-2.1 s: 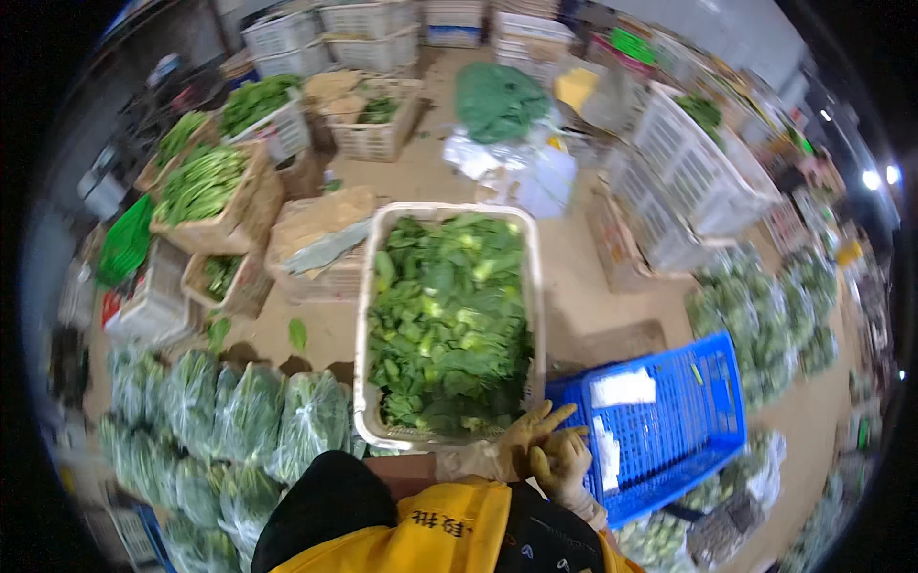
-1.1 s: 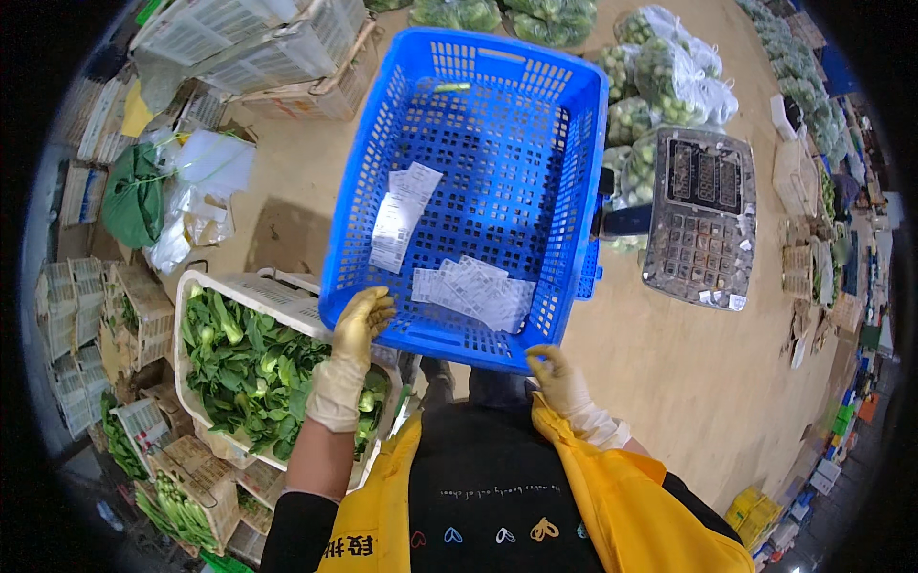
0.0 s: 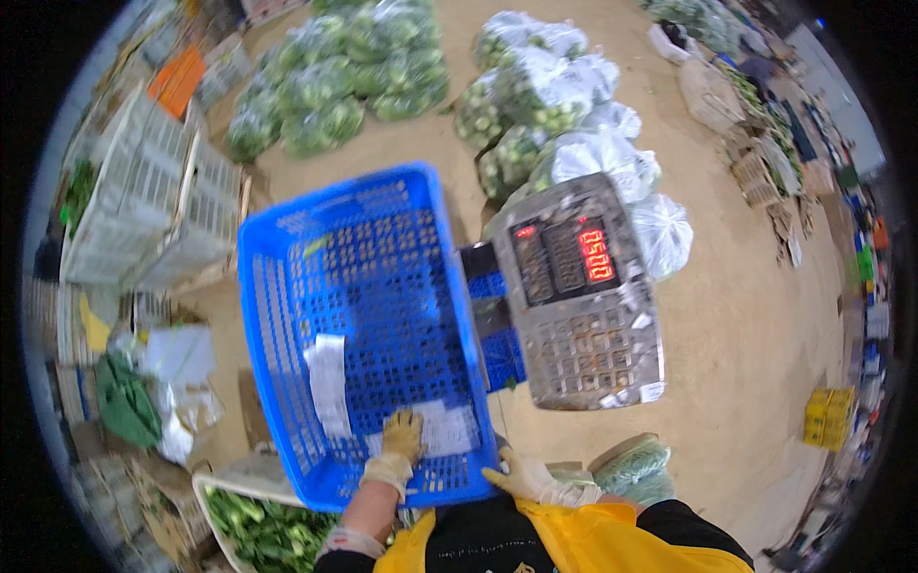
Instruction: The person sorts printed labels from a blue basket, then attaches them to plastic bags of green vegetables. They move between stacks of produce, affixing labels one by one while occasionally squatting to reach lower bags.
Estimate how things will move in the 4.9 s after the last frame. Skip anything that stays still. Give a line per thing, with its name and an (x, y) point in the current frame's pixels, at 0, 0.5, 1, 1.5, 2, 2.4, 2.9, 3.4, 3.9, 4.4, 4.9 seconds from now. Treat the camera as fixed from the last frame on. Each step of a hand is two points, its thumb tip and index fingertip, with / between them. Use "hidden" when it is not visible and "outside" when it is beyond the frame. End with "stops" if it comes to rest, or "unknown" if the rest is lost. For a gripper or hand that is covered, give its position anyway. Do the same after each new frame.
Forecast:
stack of white printed labels: (438, 430) (424, 433) (433, 441) (433, 440) (439, 444) (424, 429) (415, 438) (571, 507) (695, 432) (770, 363) (811, 286)
left hand: (425, 445)/(419, 416) (414, 452)/(411, 433) (419, 458)/(419, 440) (443, 444)/(421, 419) (431, 456)/(428, 438) (419, 437)/(417, 425) (410, 444)/(406, 419) (543, 501)/(551, 476) (685, 415)/(686, 400) (761, 347)/(761, 346) (805, 278)/(805, 280)
right hand: (485, 472)/(502, 461) (476, 475)/(483, 460) (476, 476)/(489, 466) (480, 475)/(493, 465) (480, 475)/(492, 464) (481, 474)/(495, 464) (478, 479)/(482, 463) (573, 533)/(562, 525) (711, 478)/(698, 480) (753, 422)/(752, 418) (745, 416)/(739, 422)

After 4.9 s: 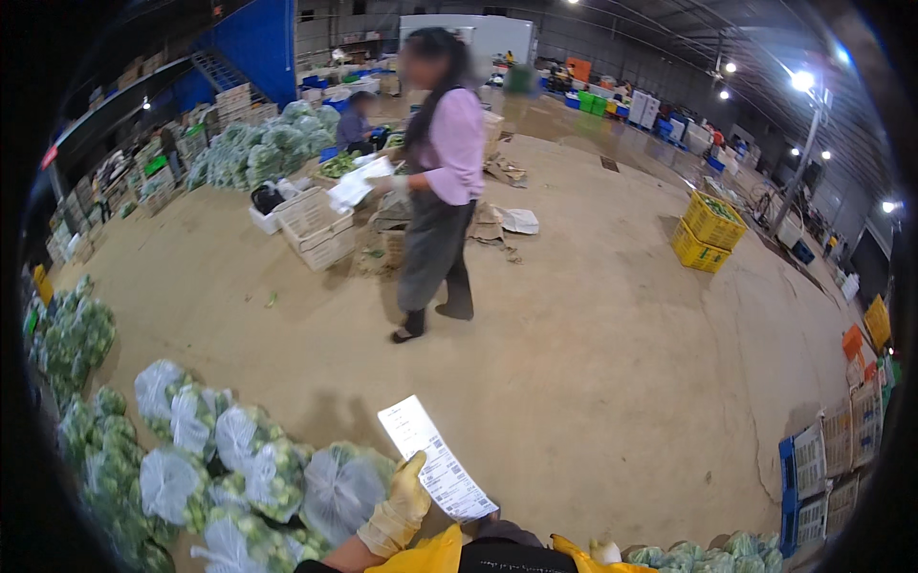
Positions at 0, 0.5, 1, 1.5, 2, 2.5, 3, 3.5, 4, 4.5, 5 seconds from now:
stack of white printed labels: (436, 460) (359, 332) (310, 244) (282, 223) (263, 199) (260, 187) (266, 176) (280, 164) (282, 171) (263, 190) (298, 176)
left hand: (423, 455)/(431, 446) (345, 328)/(349, 327) (301, 242)/(305, 243) (276, 221)/(275, 224) (257, 199)/(257, 200) (265, 184)/(262, 187) (274, 170)/(263, 176) (288, 159)/(282, 160) (294, 170)/(287, 174) (272, 188)/(266, 197) (305, 172)/(302, 184)
right hand: (589, 540)/(593, 542) (543, 378)/(547, 373) (459, 307)/(464, 305) (356, 199)/(361, 205) (298, 197)/(297, 203) (266, 180)/(268, 187) (266, 174)/(268, 180) (278, 161)/(281, 166) (266, 170)/(271, 174) (253, 186)/(257, 191) (277, 174)/(286, 179)

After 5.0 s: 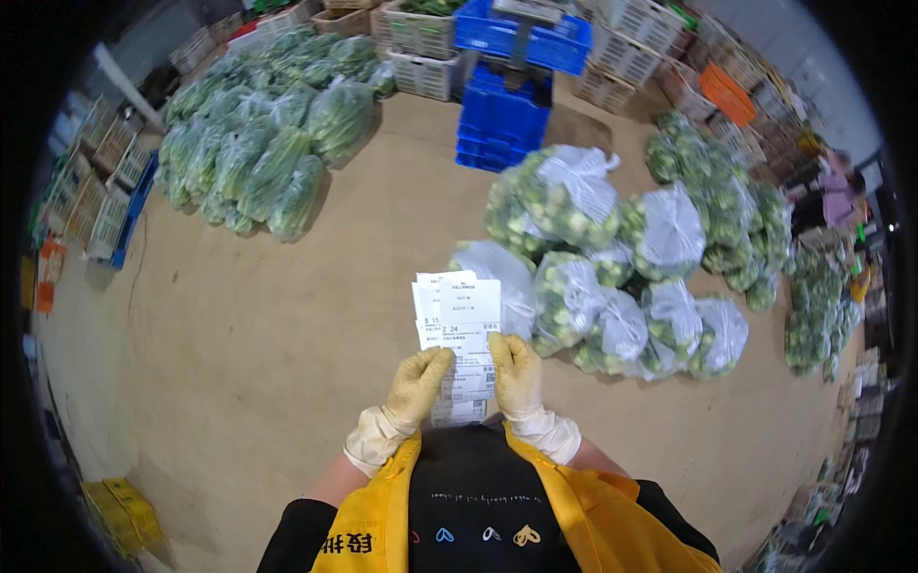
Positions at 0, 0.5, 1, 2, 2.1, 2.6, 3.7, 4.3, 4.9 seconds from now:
stack of white printed labels: (459, 344) (328, 222) (373, 134) (461, 169) (460, 169) (460, 164) (455, 172) stops
left hand: (452, 358)/(462, 354) (330, 233)/(341, 233) (369, 146)/(375, 149) (456, 168)/(461, 171) (457, 167)/(463, 170) (459, 162)/(460, 169) (459, 164)/(461, 171) (456, 161)/(458, 168) (453, 156)/(457, 163)
right hand: (492, 338)/(487, 355) (337, 223)/(335, 207) (380, 135)/(380, 132) (535, 173)/(548, 163) (518, 172)/(529, 163) (456, 167)/(461, 157) (475, 180)/(480, 179) (531, 226)/(528, 223) (536, 237)/(538, 240)

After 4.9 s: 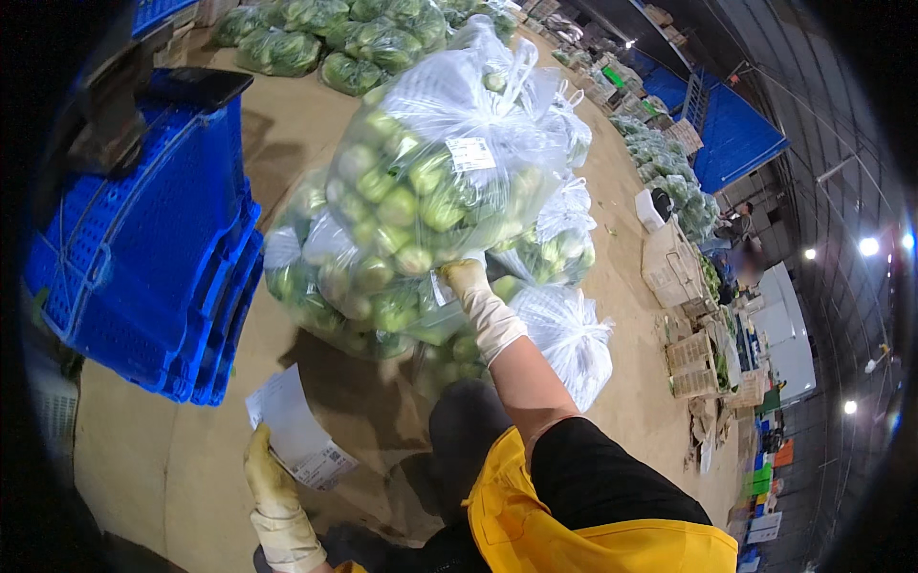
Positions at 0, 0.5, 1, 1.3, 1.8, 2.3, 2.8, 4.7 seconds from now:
stack of white printed labels: (298, 427) (284, 436) (286, 431) (276, 426) (285, 413) (259, 406) (265, 400) (283, 410)
small white printed sticker: (442, 286) (421, 287) (428, 282) (431, 289) stops
white label backing paper: hidden hidden hidden hidden (336, 372) (378, 410) (339, 390) hidden
left hand: (246, 436)/(261, 425) (244, 438)/(259, 423) (251, 437)/(265, 430) (266, 435)/(287, 428) (301, 429)/(313, 416) (282, 429)/(284, 413) (298, 437)/(304, 431) (293, 423)/(294, 407)
right hand: (418, 271)/(416, 269) (423, 274)/(427, 275) (424, 295)/(420, 296) (410, 309)/(404, 308) (365, 388)/(356, 373) (365, 378)/(353, 360) (333, 363)/(321, 348) (312, 376)/(295, 350)

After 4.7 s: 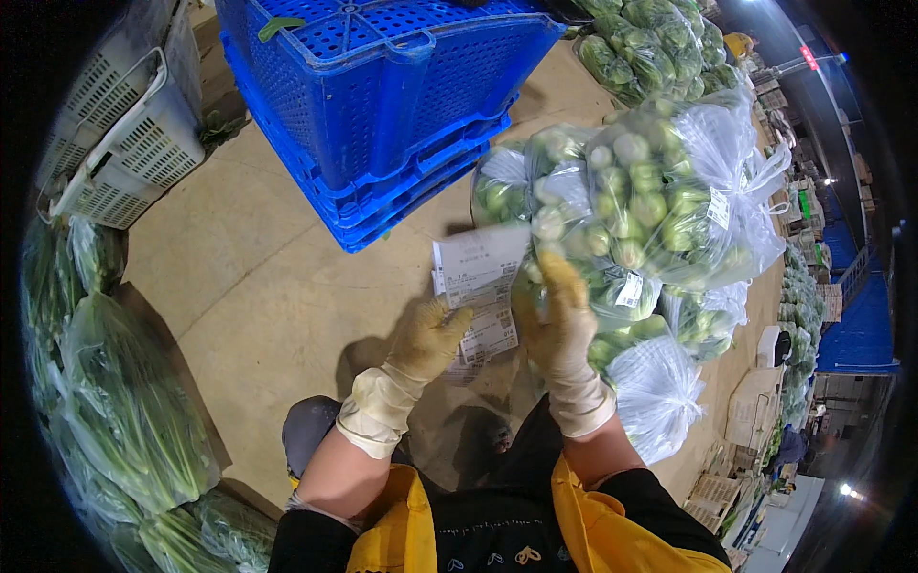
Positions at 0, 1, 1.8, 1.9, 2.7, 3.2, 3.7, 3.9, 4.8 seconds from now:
stack of white printed labels: (478, 297) (458, 319) (446, 328) (464, 360) (770, 477) (780, 484) (802, 419) (821, 382) (827, 253)
small white printed sticker: hidden (515, 145) (499, 194) (499, 194) hidden hidden hidden hidden hidden
left hand: (469, 313)/(476, 302) (452, 335)/(458, 325) (446, 347)/(453, 334) (449, 376)/(454, 358) (764, 510)/(760, 494) (782, 494)/(773, 491) (804, 422)/(799, 420) (823, 383)/(818, 382) (829, 254)/(825, 252)
right hand: (536, 287)/(550, 257) (525, 181)/(523, 176) (473, 284)/(472, 272) (490, 345)/(482, 336) (761, 546)/(752, 539) (787, 519)/(781, 514) (812, 458)/(808, 453) (767, 463)/(763, 463) (808, 311)/(806, 308)

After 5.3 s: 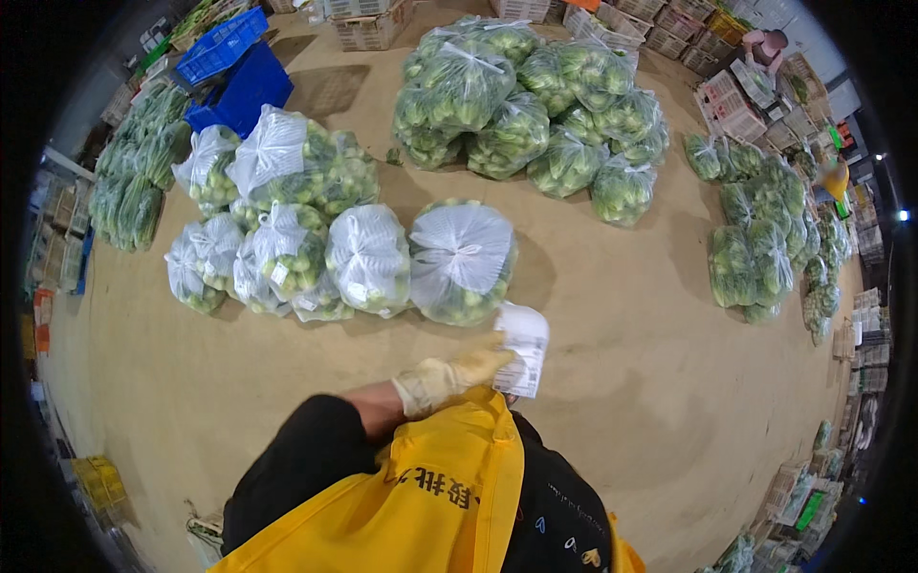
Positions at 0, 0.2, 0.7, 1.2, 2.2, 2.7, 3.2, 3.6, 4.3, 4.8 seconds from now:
stack of white printed labels: (519, 350) (551, 318) (581, 157) (488, 99) (312, 61) (277, 37) (235, 57) (203, 99) stops
white label backing paper: hidden hidden hidden hidden hidden (329, 21) (267, 34) (216, 65) (205, 83) (199, 84)
left hand: (514, 361)/(519, 353) (547, 320)/(551, 312) (583, 162)/(584, 161) (487, 101)/(480, 101) (311, 61)/(309, 64) (278, 36)/(277, 38) (236, 54)/(236, 58) (206, 95)/(204, 99) (207, 93)/(206, 99) (211, 83)/(211, 88)
right hand: (576, 496)/(574, 494) (660, 407)/(656, 406) (660, 268)/(656, 272) (593, 116)/(592, 120) (395, 44)/(396, 48) (324, 25)/(326, 28) (263, 39)/(263, 43) (213, 68)/(213, 74) (203, 84)/(205, 90) (198, 84)/(201, 87)

